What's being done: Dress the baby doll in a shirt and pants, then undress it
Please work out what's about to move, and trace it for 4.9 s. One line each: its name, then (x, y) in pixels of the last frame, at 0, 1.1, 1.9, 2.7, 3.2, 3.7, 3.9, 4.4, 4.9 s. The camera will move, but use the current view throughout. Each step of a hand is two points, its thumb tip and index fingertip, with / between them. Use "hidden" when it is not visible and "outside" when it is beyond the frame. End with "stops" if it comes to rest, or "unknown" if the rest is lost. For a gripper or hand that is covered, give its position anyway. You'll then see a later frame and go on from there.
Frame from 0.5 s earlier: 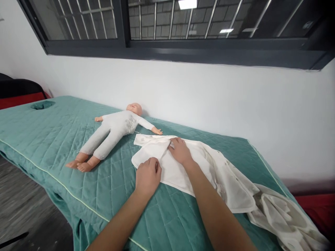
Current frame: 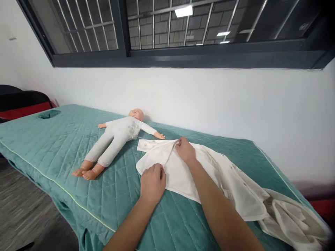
white baby shirt: (185, 174) (186, 174) (187, 175) (193, 176) (189, 174) stops
right hand: (178, 144)/(177, 141) (175, 144)/(172, 143) (181, 148)/(180, 142) (245, 186)/(251, 188) (254, 168)/(252, 169) (251, 169)/(259, 181) (251, 182)/(261, 184) (264, 181)/(263, 171) (259, 188)/(255, 175)

